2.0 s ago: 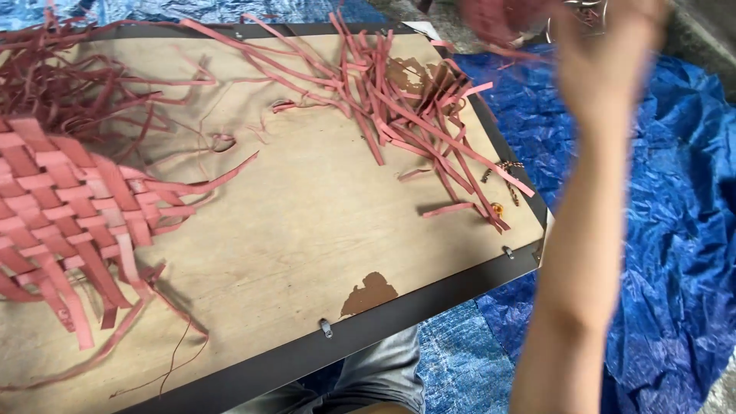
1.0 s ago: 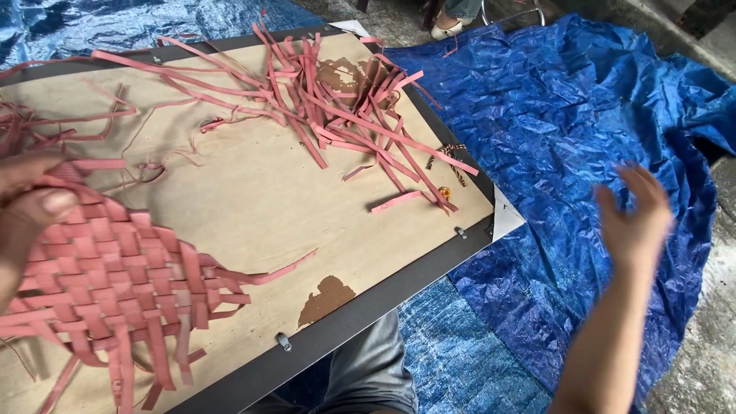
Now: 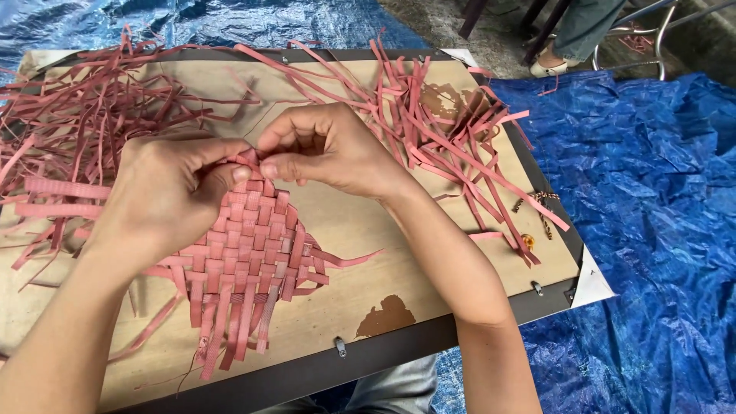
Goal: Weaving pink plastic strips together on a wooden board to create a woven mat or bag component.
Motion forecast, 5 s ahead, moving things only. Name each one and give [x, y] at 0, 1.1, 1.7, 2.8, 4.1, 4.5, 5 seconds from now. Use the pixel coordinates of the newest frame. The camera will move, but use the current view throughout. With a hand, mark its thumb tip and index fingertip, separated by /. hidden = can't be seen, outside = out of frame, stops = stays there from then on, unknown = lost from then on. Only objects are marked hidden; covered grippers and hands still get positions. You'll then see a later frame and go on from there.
pink woven strip mat: [241, 236] [247, 249] [255, 96] [199, 159] [203, 157] [201, 161] [188, 156]
left hand: [228, 169]/[248, 144] [248, 187]/[269, 173] [279, 295]/[270, 281] [199, 192]/[204, 158] [197, 183]/[194, 168] [197, 188]/[205, 177] [185, 182]/[169, 151]
right hand: [265, 171]/[261, 154] [275, 192]/[268, 190] [356, 61]/[359, 63] [286, 157]/[289, 140] [282, 154]/[297, 153] [270, 152]/[296, 123] [283, 149]/[278, 120]

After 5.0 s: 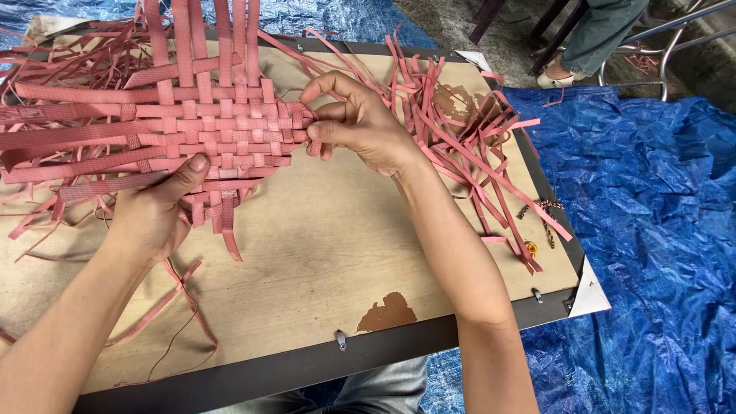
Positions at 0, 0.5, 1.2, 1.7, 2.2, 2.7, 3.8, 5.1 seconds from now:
pink woven strip mat: [209, 132] [211, 134] [197, 123] [172, 68] [158, 84] [170, 84] [193, 97] [161, 91]
left hand: [202, 159]/[187, 127] [207, 161]/[204, 141] [148, 154]/[163, 144] [232, 183]/[216, 146] [217, 154]/[206, 163] [218, 152]/[209, 162] [242, 169]/[237, 164] [225, 159]/[224, 153]
right hand: [306, 134]/[303, 103] [294, 140]/[298, 109] [309, 138]/[294, 122] [270, 140]/[259, 110] [244, 187]/[237, 138] [241, 176]/[248, 137] [254, 190]/[251, 188] [260, 173]/[235, 186]

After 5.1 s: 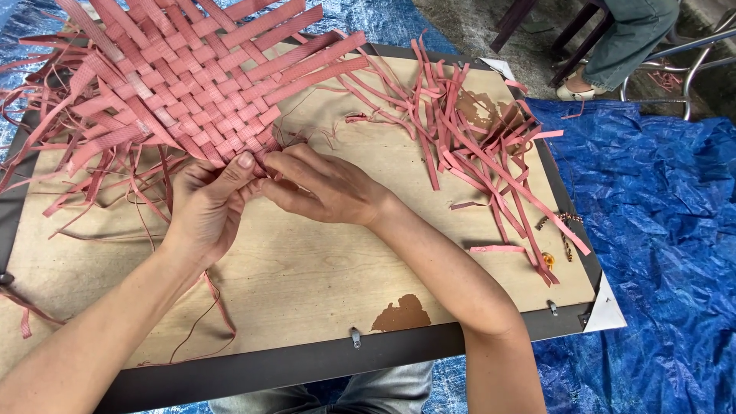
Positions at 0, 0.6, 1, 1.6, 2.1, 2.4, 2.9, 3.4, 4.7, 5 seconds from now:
pink woven strip mat: [195, 86] [199, 89] [186, 82] [172, 95] [175, 102] [186, 114] [194, 118] [185, 106] [200, 88] [191, 79]
left hand: [250, 156]/[250, 150] [248, 160]/[248, 153] [247, 153]/[244, 152] [244, 157]/[233, 149] [250, 155]/[243, 151] [256, 163]/[249, 161] [267, 151]/[260, 178] [254, 155]/[250, 156] [262, 161]/[243, 152] [248, 157]/[231, 142]
right hand: [285, 171]/[261, 183] [288, 171]/[261, 183] [277, 177]/[265, 158] [266, 164]/[266, 152] [266, 167]/[265, 165] [265, 167]/[267, 171] [267, 166]/[275, 175] [262, 170]/[266, 142] [264, 175]/[270, 146] [277, 174]/[271, 141]

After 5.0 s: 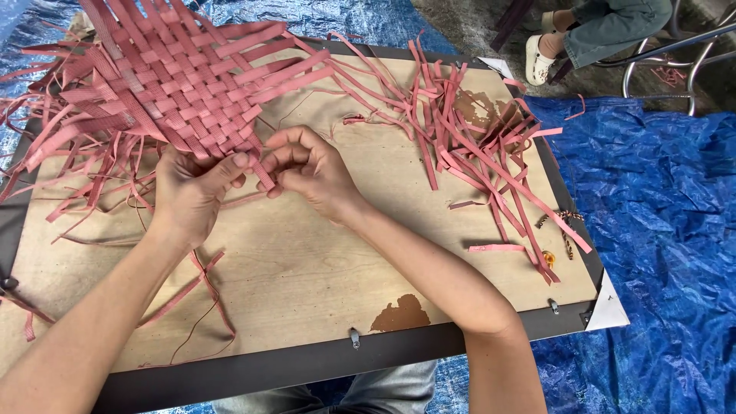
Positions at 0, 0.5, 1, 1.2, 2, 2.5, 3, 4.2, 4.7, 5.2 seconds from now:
pink woven strip mat: [190, 83] [199, 92] [192, 111] [194, 110] [169, 107] [195, 125] [187, 138] [178, 137] [183, 118] [217, 117]
left hand: [247, 159]/[230, 144] [253, 166]/[241, 143] [262, 174]/[243, 147] [271, 167]/[259, 169] [254, 158]/[250, 170] [266, 160]/[272, 176] [255, 165]/[255, 162] [250, 164]/[259, 167] [265, 167]/[264, 175] [281, 180]/[269, 166]
right hand: [275, 175]/[269, 142] [266, 182]/[255, 178] [266, 163]/[275, 160] [267, 168]/[272, 155] [270, 164]/[269, 162] [269, 166]/[277, 166] [271, 172]/[280, 174] [267, 174]/[267, 164] [264, 168]/[271, 174] [278, 149]/[279, 146]

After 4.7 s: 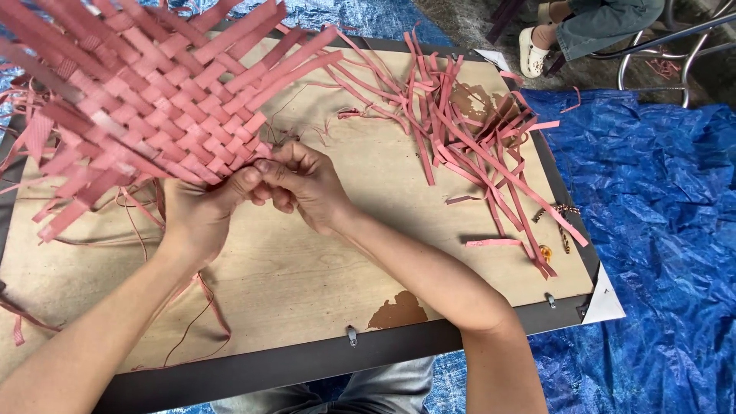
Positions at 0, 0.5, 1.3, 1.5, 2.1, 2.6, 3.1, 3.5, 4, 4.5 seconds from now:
pink woven strip mat: [173, 113] [208, 112] [194, 111] [201, 114] [214, 121] [290, 114] [305, 157] [294, 154] [295, 147] [299, 130]
left hand: [259, 163]/[258, 171] [276, 176]/[263, 161] [261, 157]/[233, 132] [257, 158]/[232, 140] [272, 175]/[257, 160] [271, 132]/[284, 132] [378, 106]/[358, 33] [321, 72]/[328, 77] [253, 86]/[336, 47] [284, 98]/[273, 24]
right hand: [258, 164]/[265, 170] [272, 144]/[273, 141] [278, 169]/[264, 162] [272, 167]/[265, 154] [272, 137]/[278, 120] [333, 108]/[333, 100] [326, 139]/[324, 137] [324, 137]/[318, 100] [336, 117]/[331, 74] [353, 91]/[359, 88]

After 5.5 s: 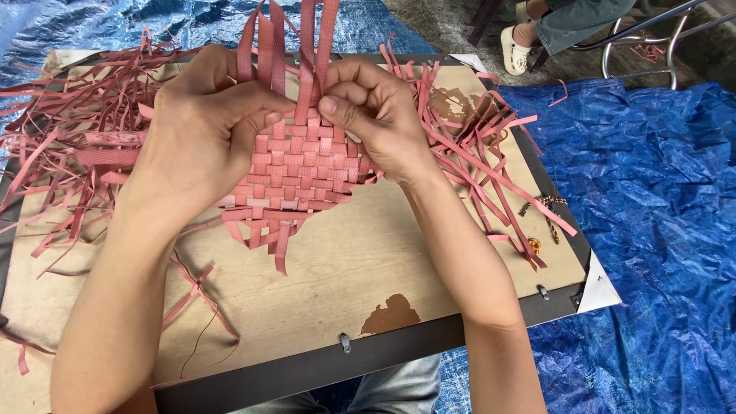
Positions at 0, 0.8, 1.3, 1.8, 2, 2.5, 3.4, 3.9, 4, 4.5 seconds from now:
pink woven strip mat: [276, 161] [279, 172] [277, 180] [279, 184] [277, 186] [274, 189] [281, 170] [266, 174] stops
left hand: [250, 108]/[290, 102] [292, 133]/[289, 122] [281, 136]/[305, 134] [271, 127]/[291, 131] [283, 120]/[269, 107] [274, 114]/[251, 136] [273, 119]/[272, 115] [261, 107]/[265, 113] [270, 108]/[260, 124] [275, 114]/[275, 110]
right hand: [322, 105]/[322, 87] [309, 127]/[315, 103] [312, 144]/[321, 118] [309, 141]/[306, 114] [307, 139]/[303, 115] [296, 146]/[302, 123] [311, 102]/[328, 62] [290, 119]/[283, 104] [293, 115]/[285, 101] [299, 113]/[277, 114]

